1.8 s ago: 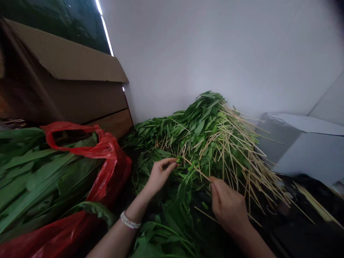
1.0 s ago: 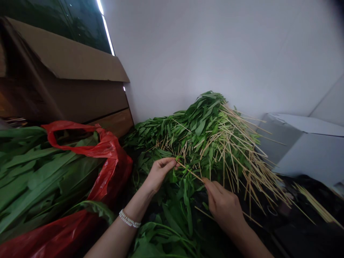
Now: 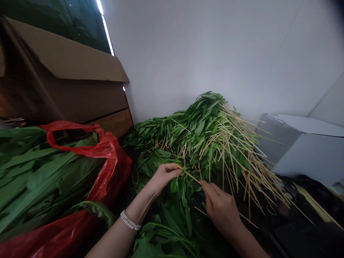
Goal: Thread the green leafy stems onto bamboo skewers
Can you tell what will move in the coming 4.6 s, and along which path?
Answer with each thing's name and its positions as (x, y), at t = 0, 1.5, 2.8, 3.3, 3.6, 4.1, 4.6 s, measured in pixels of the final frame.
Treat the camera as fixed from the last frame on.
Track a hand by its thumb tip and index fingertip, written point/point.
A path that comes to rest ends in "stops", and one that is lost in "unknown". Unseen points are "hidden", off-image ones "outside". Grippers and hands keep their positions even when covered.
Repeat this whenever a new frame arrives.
bamboo skewer: (199, 182) (201, 182) (201, 182) (201, 183) (200, 184) (199, 182) (184, 206)
left hand: (183, 170)/(183, 171) (177, 164)/(179, 161) (177, 163)/(179, 162) (179, 166)/(181, 166) (182, 168)/(181, 172) (182, 167)/(185, 169) (180, 175)/(185, 170)
right hand: (208, 190)/(199, 181) (208, 189)/(201, 182) (207, 190)/(202, 181) (208, 190)/(202, 183) (207, 191)/(201, 184) (209, 190)/(200, 182) (193, 214)/(186, 209)

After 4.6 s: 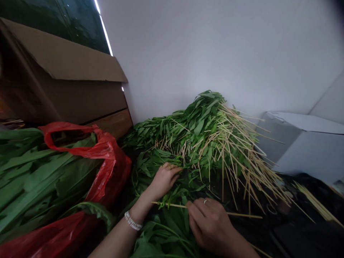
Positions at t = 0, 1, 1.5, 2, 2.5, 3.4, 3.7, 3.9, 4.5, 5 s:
bamboo skewer: (184, 206) (200, 183) (200, 182) (199, 182) (199, 183) (186, 203) (185, 202) (185, 202) (185, 202) (201, 181)
green leafy stem: (180, 171) (176, 162) (176, 162) (176, 162) (176, 162) hidden hidden hidden hidden hidden
green leafy stem: hidden hidden hidden hidden hidden hidden hidden (177, 174) (178, 176) (175, 163)
left hand: (180, 174)/(185, 170) (175, 160)/(176, 158) (177, 162)/(177, 159) (178, 163)/(177, 160) (176, 162)/(177, 160) (174, 162)/(178, 163) (177, 179)/(180, 171) (177, 178)/(178, 177) (179, 178)/(180, 177) (174, 163)/(174, 161)
right hand: (193, 214)/(185, 209) (208, 191)/(200, 182) (207, 190)/(201, 181) (206, 191)/(201, 182) (206, 191)/(200, 183) (194, 207)/(187, 205) (194, 208)/(188, 207) (194, 207)/(187, 206) (194, 207)/(188, 206) (207, 189)/(202, 182)

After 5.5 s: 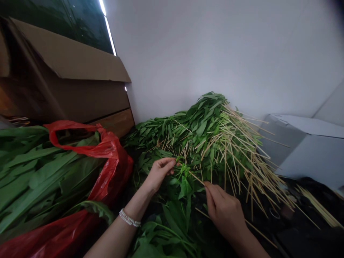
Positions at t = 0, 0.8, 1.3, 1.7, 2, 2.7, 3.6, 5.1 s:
bamboo skewer: (203, 183) (202, 184) (202, 185) (202, 185) (188, 207) (186, 208) (203, 184) (201, 186)
green leafy stem: hidden hidden hidden hidden hidden (178, 175) (178, 161) (179, 166)
left hand: (177, 162)/(177, 161) (179, 165)/(177, 163) (180, 167)/(178, 166) (180, 169)/(179, 167) (177, 163)/(179, 164) (178, 179)/(179, 179) (178, 163)/(177, 157) (179, 166)/(178, 165)
right hand: (208, 191)/(203, 184) (208, 191)/(203, 184) (208, 192)/(202, 185) (207, 193)/(201, 186) (197, 211)/(192, 215) (195, 213)/(190, 215) (209, 190)/(203, 185) (208, 192)/(201, 188)

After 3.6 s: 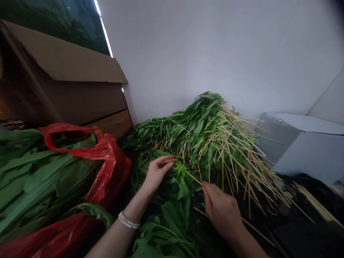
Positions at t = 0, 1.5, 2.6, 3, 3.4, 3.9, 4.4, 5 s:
green leafy stem: hidden hidden (171, 161) (174, 163) (175, 164) (175, 164) (176, 164) (177, 167)
left hand: (175, 163)/(174, 157) (176, 166)/(176, 165) (171, 160)/(172, 158) (176, 164)/(175, 161) (175, 164)/(175, 163) (175, 163)/(175, 163) (176, 164)/(175, 163) (178, 166)/(178, 162)

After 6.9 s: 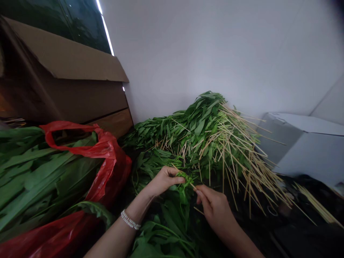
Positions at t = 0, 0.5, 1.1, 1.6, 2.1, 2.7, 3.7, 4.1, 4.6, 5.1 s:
bamboo skewer: (195, 188) (197, 186) (205, 176) (204, 178) (201, 180) stops
left hand: (187, 181)/(188, 181) (185, 178)/(187, 175) (181, 172)/(175, 151) (170, 158)/(170, 156) (163, 154)/(164, 152) (163, 154)/(163, 152) (171, 160)/(170, 159) (171, 162)/(170, 157) (165, 156)/(164, 153) (164, 154)/(165, 154)
right hand: (200, 191)/(194, 196) (202, 190)/(195, 190) (210, 182)/(206, 181) (208, 184)/(204, 182) (206, 187)/(201, 184) stops

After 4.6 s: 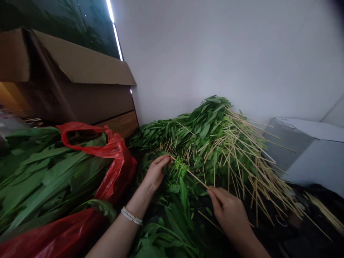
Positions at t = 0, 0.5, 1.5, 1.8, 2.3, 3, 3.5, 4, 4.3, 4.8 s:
bamboo skewer: (206, 186) (206, 186) (207, 186) (211, 182) (210, 181) (209, 183) (206, 185) (206, 186) (206, 187) (212, 182)
green leafy stem: hidden hidden hidden hidden (173, 168) (163, 163) (166, 165) (170, 164) (173, 165) hidden
left hand: (170, 158)/(169, 155) (170, 156)/(170, 156) (170, 157)/(173, 159) (169, 155)/(174, 160) (175, 166)/(174, 164) (163, 153)/(163, 151) (168, 157)/(167, 151) (170, 158)/(167, 151) (174, 160)/(172, 152) (176, 186)/(180, 186)
right hand: (211, 193)/(206, 190) (211, 194)/(206, 190) (211, 193)/(206, 189) (217, 189)/(212, 187) (216, 190)/(212, 187) (215, 190)/(210, 187) (212, 193)/(206, 188) (212, 193)/(206, 189) (211, 193)/(205, 189) (218, 188)/(213, 185)

